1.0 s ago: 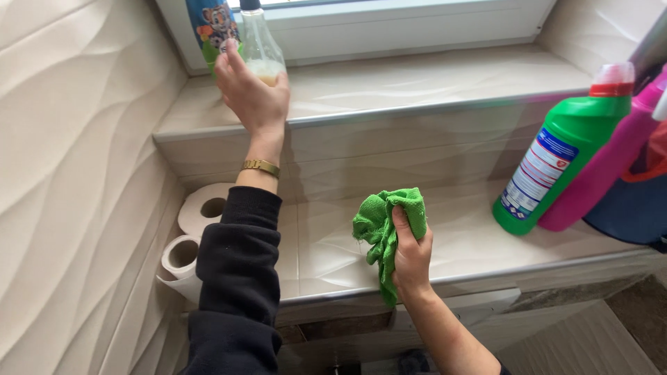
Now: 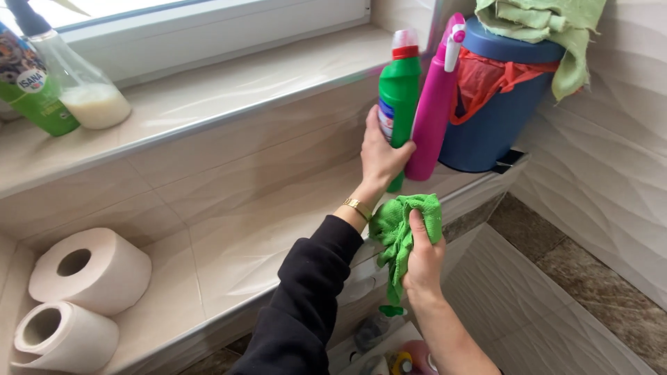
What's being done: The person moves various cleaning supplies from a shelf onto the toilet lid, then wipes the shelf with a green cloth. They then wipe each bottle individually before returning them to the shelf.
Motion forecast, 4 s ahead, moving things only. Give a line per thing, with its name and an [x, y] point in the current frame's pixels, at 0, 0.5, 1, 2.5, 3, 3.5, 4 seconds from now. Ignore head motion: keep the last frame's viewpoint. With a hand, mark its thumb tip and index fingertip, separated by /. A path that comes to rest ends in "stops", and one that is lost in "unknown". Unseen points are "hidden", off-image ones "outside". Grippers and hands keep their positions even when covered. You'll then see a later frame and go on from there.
green cleaner bottle with red cap: [397, 109] [313, 227] [284, 274] [264, 253] [270, 210] [248, 206] [149, 142]
bright green cleaning cloth: [401, 234] [331, 265] [293, 282] [228, 269] [282, 293] [296, 282] [301, 259]
left hand: [414, 144]/[374, 106] [346, 222]/[319, 188] [305, 273]/[293, 249] [282, 253]/[250, 224] [285, 267]/[256, 220] [288, 252]/[237, 219] [235, 187]/[181, 157]
right hand: [409, 215]/[413, 208] [307, 284]/[321, 220] [274, 259]/[279, 201] [199, 259]/[224, 172] [257, 271]/[291, 203] [278, 280]/[285, 237] [283, 240]/[284, 214]

